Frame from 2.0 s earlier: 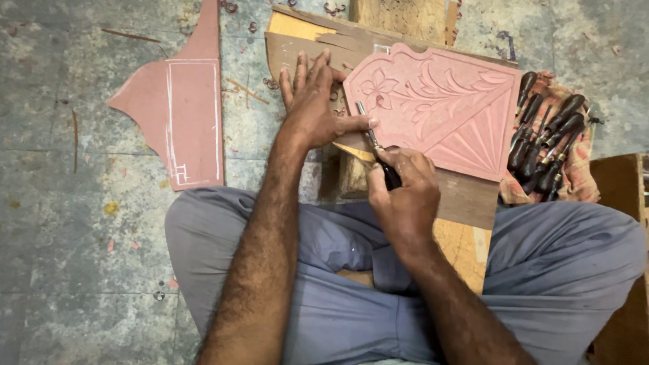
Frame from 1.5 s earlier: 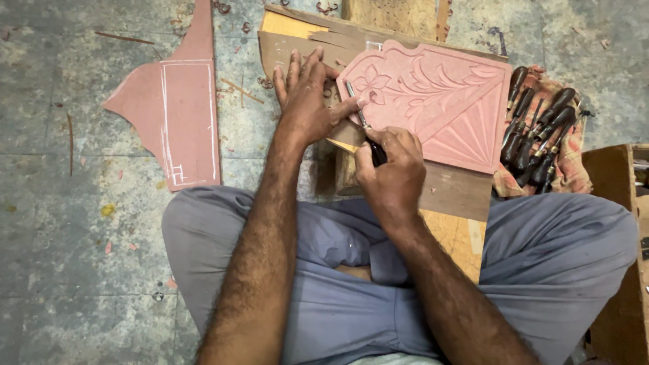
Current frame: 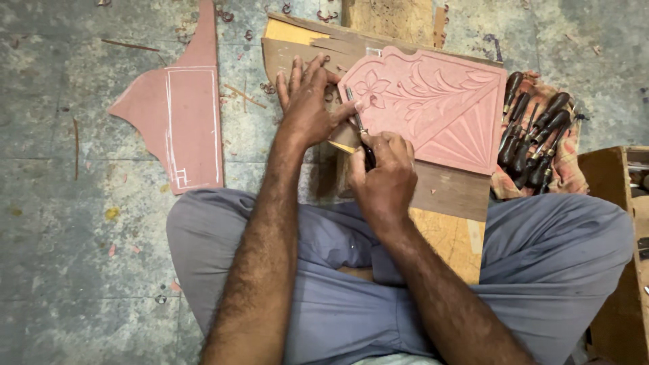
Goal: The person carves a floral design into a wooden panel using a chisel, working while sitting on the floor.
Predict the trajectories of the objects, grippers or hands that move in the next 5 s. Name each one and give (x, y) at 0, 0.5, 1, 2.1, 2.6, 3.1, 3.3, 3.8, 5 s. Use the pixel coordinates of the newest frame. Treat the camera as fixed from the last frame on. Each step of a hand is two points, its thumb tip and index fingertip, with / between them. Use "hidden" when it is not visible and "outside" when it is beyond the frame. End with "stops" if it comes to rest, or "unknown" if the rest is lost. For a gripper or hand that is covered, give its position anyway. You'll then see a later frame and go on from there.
black-handled steel chisel: (363, 134) (380, 124) (372, 148) (367, 126) (369, 132) (373, 115) (377, 105) (378, 147) (372, 155)
left hand: (359, 110)/(338, 84) (359, 106)/(335, 85) (358, 106)/(335, 82) (361, 108)/(333, 83) (361, 113)/(335, 84) (366, 104)/(335, 81) (367, 99)/(334, 82) (331, 74)/(327, 73) (366, 137)/(338, 74)
right hand: (361, 151)/(365, 138) (378, 142)/(383, 130) (374, 164)/(377, 149) (368, 143)/(371, 131) (368, 149)/(372, 137) (373, 135)/(380, 124) (388, 126)/(389, 108) (381, 165)/(385, 152) (370, 174)/(376, 159)

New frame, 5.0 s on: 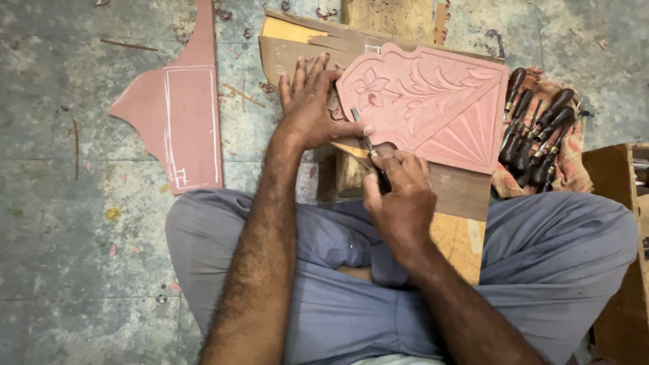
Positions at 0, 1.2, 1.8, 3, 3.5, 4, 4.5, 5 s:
black-handled steel chisel: (372, 153) (372, 148) (369, 136) (365, 126) (382, 153) (380, 155) (377, 156) (372, 150)
left hand: (367, 136)/(338, 73) (367, 132)/(338, 74) (366, 122)/(337, 75) (360, 114)/(336, 79) (342, 80)/(332, 76) (367, 136)/(332, 74) (366, 137)/(333, 74) (364, 129)/(332, 76)
right hand: (371, 173)/(376, 157) (373, 167)/(377, 153) (371, 154)/(375, 143) (371, 141)/(375, 129) (387, 170)/(392, 156) (385, 172)/(388, 158) (381, 176)/(386, 161) (374, 167)/(378, 155)

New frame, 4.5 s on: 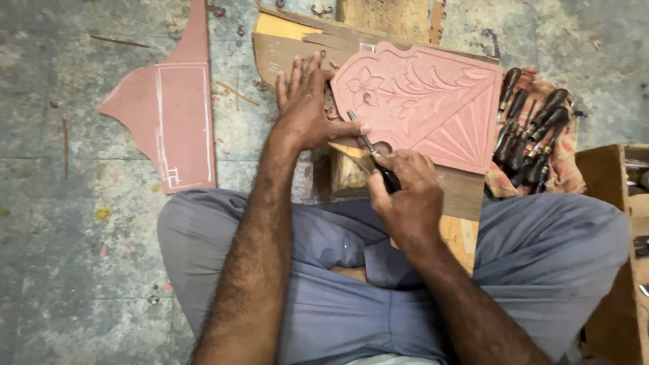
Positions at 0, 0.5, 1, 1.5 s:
black-handled steel chisel: (373, 153) (367, 147) (367, 145) (365, 138)
left hand: (363, 134)/(329, 70) (360, 126)/(328, 72) (360, 125)/(330, 75) (360, 120)/(332, 74)
right hand: (377, 173)/(382, 159) (369, 165)/(374, 152) (370, 162)/(375, 150) (367, 156)/(371, 145)

